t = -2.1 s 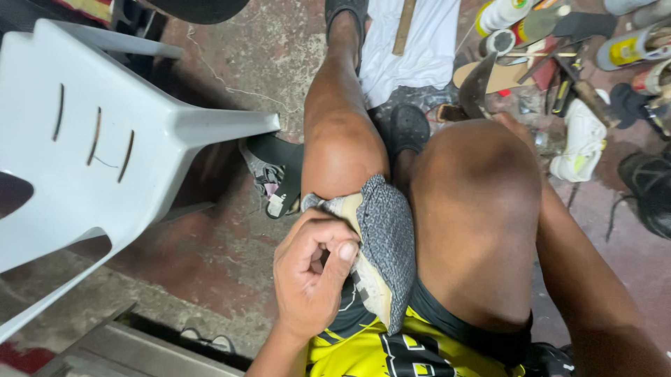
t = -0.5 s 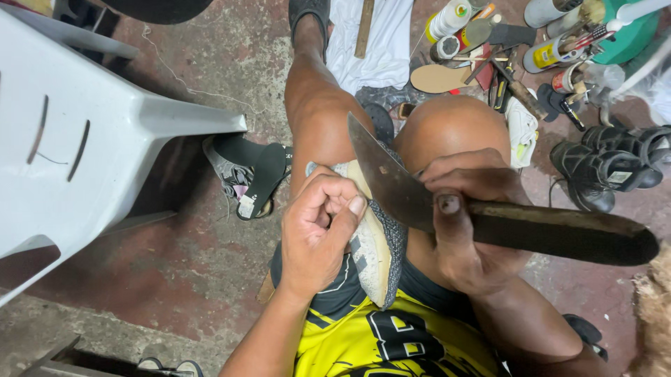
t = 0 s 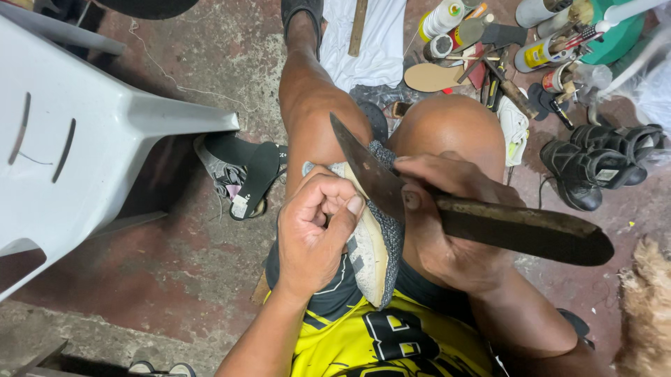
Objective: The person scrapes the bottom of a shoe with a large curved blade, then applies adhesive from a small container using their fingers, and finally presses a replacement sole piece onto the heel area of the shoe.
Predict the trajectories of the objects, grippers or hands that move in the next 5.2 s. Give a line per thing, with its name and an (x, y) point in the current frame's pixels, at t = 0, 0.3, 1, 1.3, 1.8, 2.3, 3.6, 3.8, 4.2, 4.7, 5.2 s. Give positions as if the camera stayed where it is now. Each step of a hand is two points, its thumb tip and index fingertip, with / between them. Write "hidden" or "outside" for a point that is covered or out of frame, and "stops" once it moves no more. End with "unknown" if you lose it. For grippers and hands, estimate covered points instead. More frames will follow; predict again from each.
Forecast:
grey sneaker with cream midsole and dark textured sole: (373, 228) (373, 229) (380, 221) (381, 225) (379, 225) (375, 219) (386, 218) (388, 219) (386, 222) stops
large curved-blade knife: (456, 215) (458, 225) (537, 221) (509, 228) (472, 222) (459, 237) (523, 229) (506, 238) (484, 233) (469, 256) (483, 240)
left hand: (358, 204)/(355, 204) (363, 204)/(360, 206) (369, 189)/(362, 193) (370, 198)/(360, 201) (362, 205)/(359, 205) (360, 199)/(358, 200) (384, 190)/(368, 196) (376, 201)/(370, 204) (374, 209)/(368, 206) (369, 204)/(366, 200) (365, 211)/(362, 208)
right hand: (409, 183)/(412, 170) (409, 189)/(407, 180) (496, 191)/(486, 177) (456, 196)/(469, 183) (413, 195)/(423, 180) (409, 213)/(419, 197) (480, 195)/(478, 185) (462, 201)/(467, 193) (433, 200)/(438, 189) (431, 229)/(438, 215) (438, 205)/(441, 199)

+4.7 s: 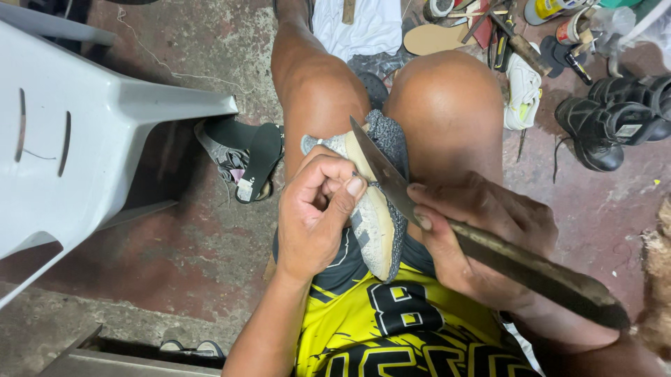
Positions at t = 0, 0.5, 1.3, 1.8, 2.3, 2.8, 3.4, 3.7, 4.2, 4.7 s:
grey sneaker with cream midsole and dark textured sole: (374, 199) (374, 202) (374, 196) (371, 201) (371, 198) (382, 208) (402, 175) (335, 94) (303, 73) (308, 60)
large curved-blade knife: (461, 235) (475, 217) (471, 255) (460, 243) (547, 230) (594, 171) outside (428, 181) (376, 167) (371, 163)
left hand: (358, 186)/(355, 182) (354, 193)/(352, 191) (354, 191)/(351, 190) (353, 194)/(349, 191) (272, 188)/(285, 184) (354, 189)/(345, 186) (381, 136)/(377, 126) (291, 54)/(303, 24) (237, 58)/(249, 20) (242, 64)/(250, 24)
right hand: (421, 208)/(426, 193) (427, 183)/(428, 176) (439, 225)/(446, 211) (422, 207)/(431, 196) (571, 206)/(563, 195) (657, 147)/(607, 162) (666, 230)/(609, 245) (409, 179)/(397, 187) (360, 168)/(351, 173) (357, 166)/(342, 158)

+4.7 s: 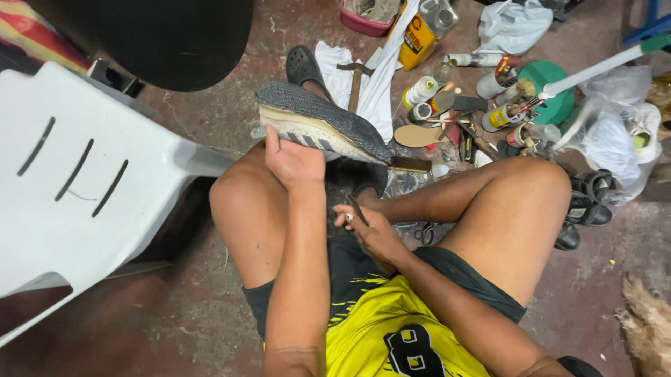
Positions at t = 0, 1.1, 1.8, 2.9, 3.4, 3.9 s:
grey sneaker with cream midsole and dark textured sole: (318, 126) (350, 131) (390, 197) (433, 221) (430, 225) (413, 234)
large curved-blade knife: (356, 210) (446, 230) (515, 204) (529, 234) (522, 232) (514, 233)
left hand: (267, 125)/(278, 102) (307, 118)/(321, 100) (368, 189)/(380, 175) (429, 235)/(429, 217) (409, 232)/(409, 210) (377, 229)/(385, 203)
right hand: (346, 211)/(333, 206) (461, 205)/(425, 225) (545, 195)/(522, 174) (511, 224)/(507, 190) (500, 220)/(494, 186) (497, 215)/(484, 182)

